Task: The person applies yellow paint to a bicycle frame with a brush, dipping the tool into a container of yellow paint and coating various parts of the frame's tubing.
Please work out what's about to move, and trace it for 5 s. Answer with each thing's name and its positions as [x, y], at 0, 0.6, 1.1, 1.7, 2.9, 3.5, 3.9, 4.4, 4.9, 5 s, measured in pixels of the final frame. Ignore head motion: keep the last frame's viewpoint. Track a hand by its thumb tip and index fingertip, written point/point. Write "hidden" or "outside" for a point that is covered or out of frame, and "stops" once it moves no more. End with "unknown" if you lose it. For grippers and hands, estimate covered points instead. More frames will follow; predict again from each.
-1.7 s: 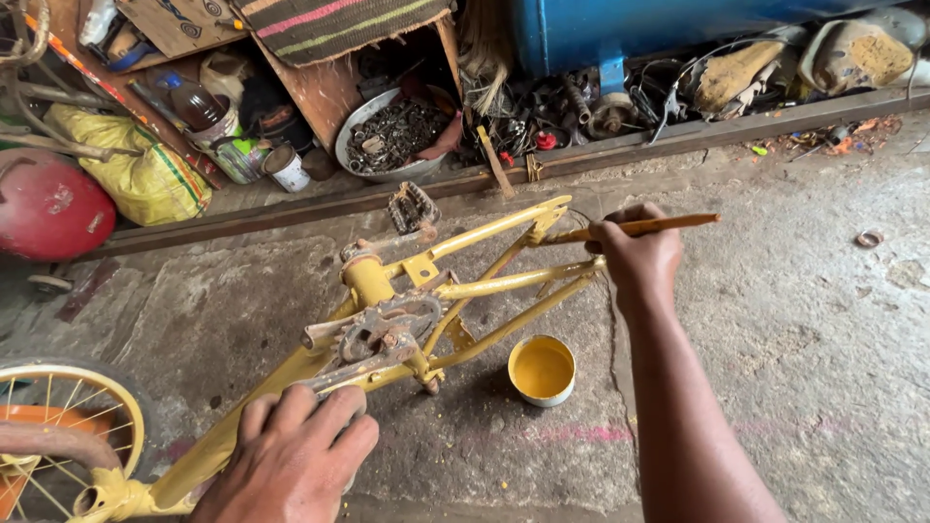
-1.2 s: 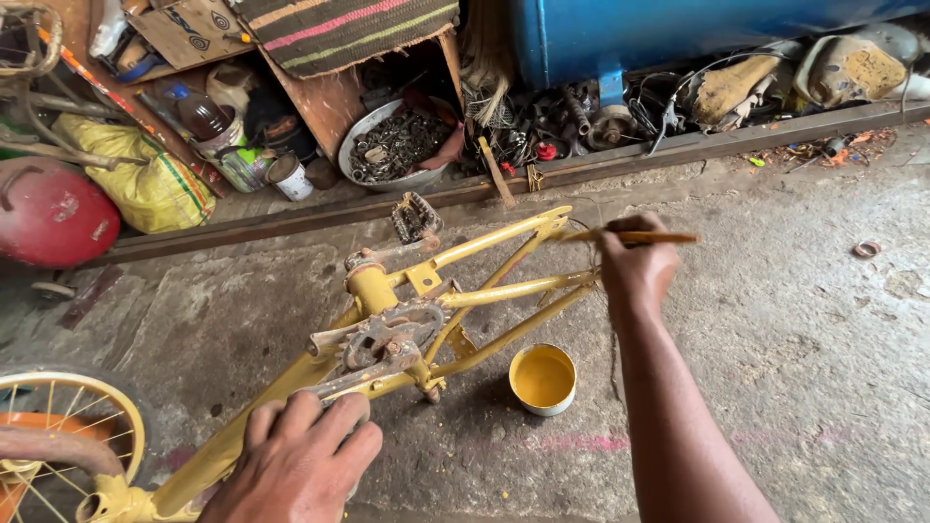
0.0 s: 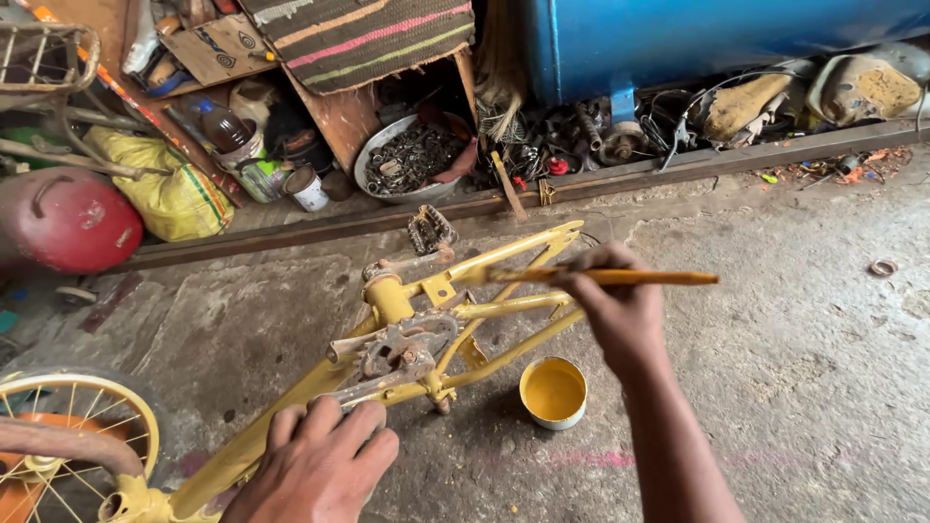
yellow bicycle frame: [323, 378] [320, 381] [297, 413] [267, 428] [256, 437] [264, 439] [251, 441] [281, 440] [353, 447] [365, 448]
long orange-handled paintbrush: [596, 276] [607, 272] [563, 182] [340, 271] [167, 348] [219, 306] [283, 253] [485, 195] [510, 243] [528, 262]
left hand: [371, 484]/[375, 460] [370, 484]/[374, 461] [378, 479]/[398, 458] [386, 495]/[395, 449] [378, 499]/[396, 453] [404, 493]/[415, 452] [379, 502]/[405, 445] outside/[404, 511] outside outside
right hand: [566, 280]/[575, 277] [581, 271]/[591, 269] [501, 225]/[514, 200] [335, 307]/[319, 276] [185, 358]/[183, 343] [247, 336]/[252, 317] [286, 278]/[305, 270] [448, 225]/[469, 198] [493, 299]/[494, 257] [506, 312]/[504, 272]

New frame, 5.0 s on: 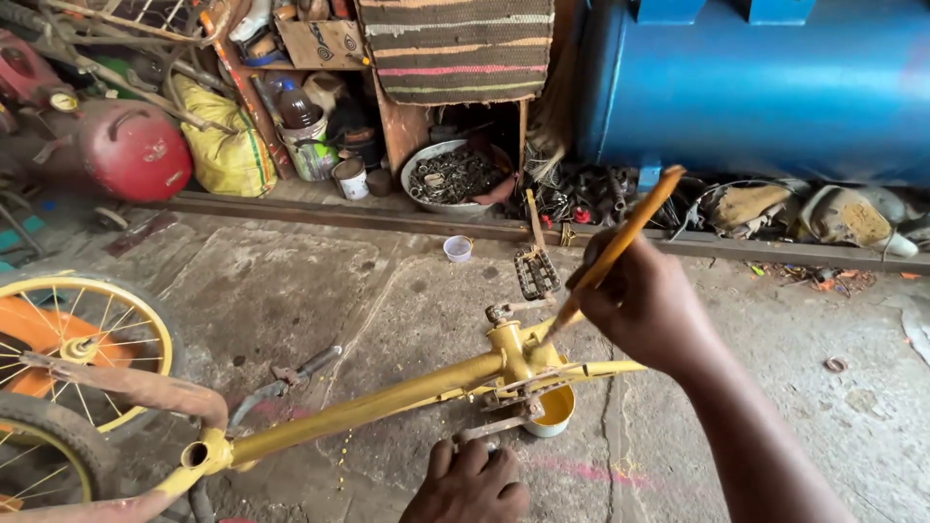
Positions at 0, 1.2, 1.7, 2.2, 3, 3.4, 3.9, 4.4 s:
yellow bicycle frame: [414, 392] [330, 368] [255, 388] [252, 384] [306, 319] [334, 298] [346, 285] [350, 277]
long orange-handled paintbrush: [610, 259] [760, 269] [563, 235] [398, 337] [545, 254] [663, 339] [574, 402] [620, 402]
left hand: [507, 510]/[490, 502] [425, 379]/[431, 360] [389, 390]/[395, 358] [78, 351]/[22, 371] [179, 203]/[149, 225] [243, 153]/[204, 164] [273, 141]/[234, 130] [276, 163]/[267, 170]
right hand: [585, 290]/[590, 263] [725, 265]/[727, 270] [567, 243]/[563, 233] [380, 327]/[386, 318] [526, 241]/[538, 236] [644, 323]/[648, 326] [554, 405]/[558, 393] [621, 392]/[614, 398]

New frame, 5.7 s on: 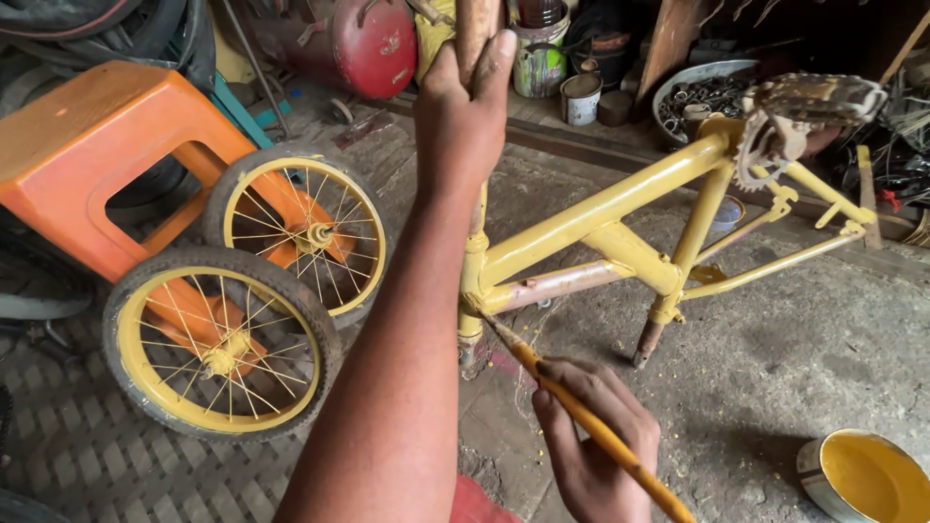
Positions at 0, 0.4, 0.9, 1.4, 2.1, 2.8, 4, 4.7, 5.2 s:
yellow bicycle frame: [596, 215] [598, 212] [591, 199] [593, 192] [588, 190] [603, 190] [601, 184] [583, 194] [589, 189]
long orange-handled paintbrush: [578, 414] [607, 382] [663, 341] [653, 326] [690, 313] [725, 253] [715, 268] [714, 232] [625, 289]
left hand: [508, 40]/[489, 58] [508, 39]/[488, 70] [493, 34]/[474, 62] [499, 19]/[480, 53] [494, 23]/[480, 56] [500, 28]/[481, 66] [490, 28]/[475, 62] [492, 43]/[478, 76] [487, 45]/[470, 80]
right hand: [549, 389]/[552, 362] [580, 360]/[584, 338] [627, 318]/[624, 303] [632, 305]/[640, 279] [656, 295]/[661, 280] [704, 249]/[705, 238] [710, 258]/[709, 243] [666, 219]/[658, 218] [600, 262]/[599, 266]

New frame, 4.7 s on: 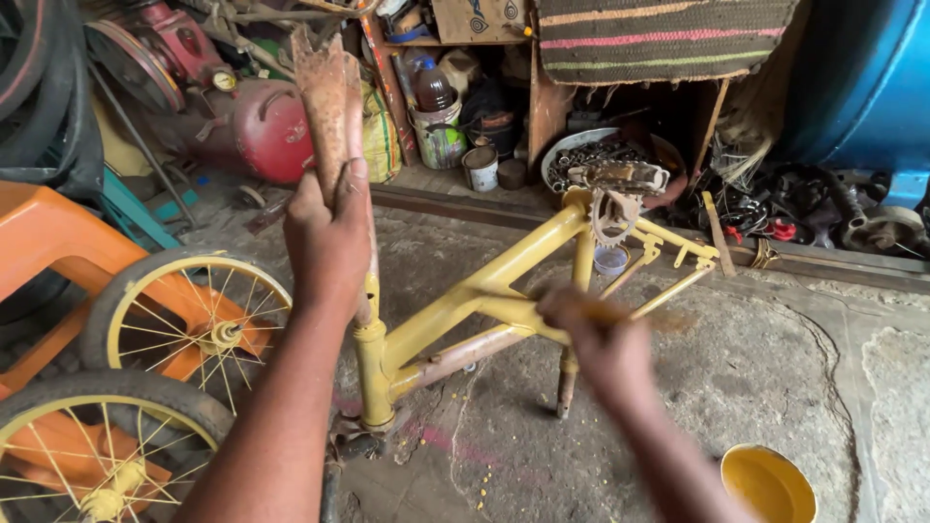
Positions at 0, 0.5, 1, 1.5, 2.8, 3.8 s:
long orange-handled paintbrush: [596, 311] [521, 385] [554, 404] [610, 358] [493, 506] [554, 451]
left hand: [360, 165]/[354, 191] [356, 166]/[347, 194] [354, 165]/[345, 183] [364, 158]/[354, 184] [368, 156]/[363, 181] [369, 147]/[363, 169]
right hand: [553, 304]/[547, 302] [494, 361]/[494, 364] [520, 363]/[515, 355] [570, 351]/[572, 333] [464, 496]/[459, 467] [538, 446]/[534, 424]

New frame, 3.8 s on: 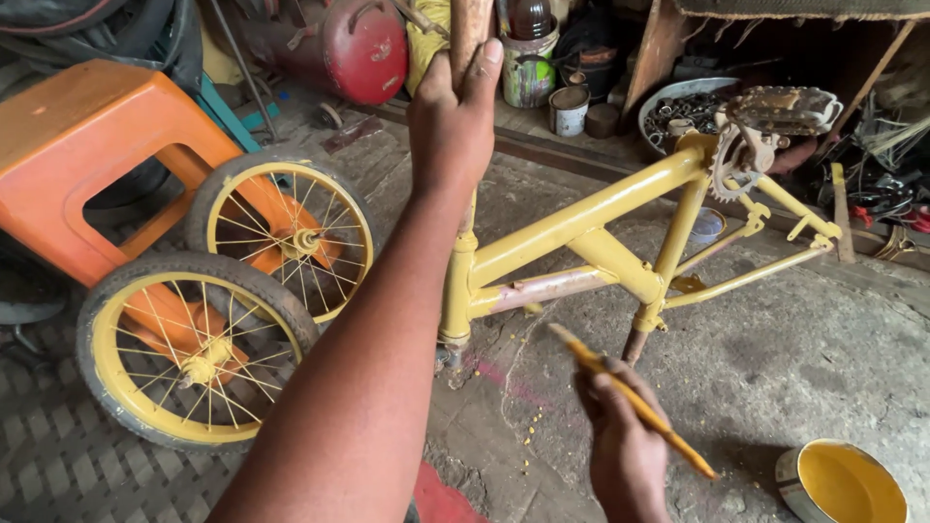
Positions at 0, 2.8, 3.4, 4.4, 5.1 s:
long orange-handled paintbrush: [622, 392] [898, 494] [713, 402] [583, 401] [604, 311]
left hand: [496, 46]/[479, 75] [452, 61]/[428, 30] [488, 45]/[470, 84] [488, 47]/[477, 76] [485, 50]/[470, 90]
right hand: [607, 384]/[604, 364] [862, 470]/[868, 464] [697, 376]/[687, 357] [557, 382]/[558, 361] [560, 309]/[553, 294]

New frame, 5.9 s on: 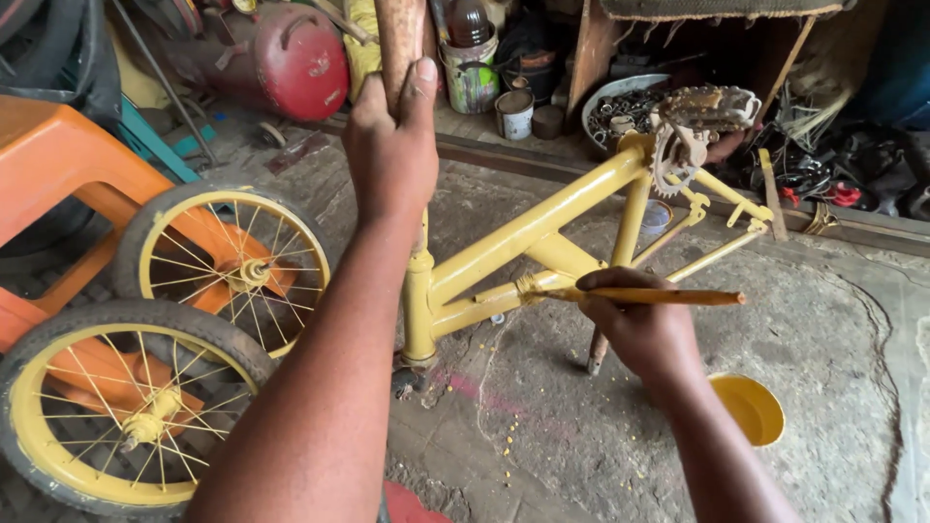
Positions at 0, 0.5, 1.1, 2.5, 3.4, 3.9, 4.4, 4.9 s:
yellow bicycle frame: [530, 231] [536, 231] [532, 229] [542, 223] [539, 222] [539, 224] [543, 214] [540, 329]
long orange-handled paintbrush: [632, 295] [661, 308] [541, 435] [682, 374] [654, 291] [698, 308] [777, 255] outside
left hand: [427, 68]/[415, 109] [428, 64]/[420, 105] [424, 61]/[414, 96] [419, 63]/[412, 96] [415, 69]/[411, 93] [417, 70]/[407, 108] [408, 61]/[396, 101] [406, 247]/[390, 253]
right hand: [591, 295]/[594, 278] [607, 304]/[607, 287] [493, 409]/[489, 397] [664, 347]/[667, 340] [631, 275]/[624, 267] [662, 282]/[664, 271] [742, 237]/[741, 224] outside

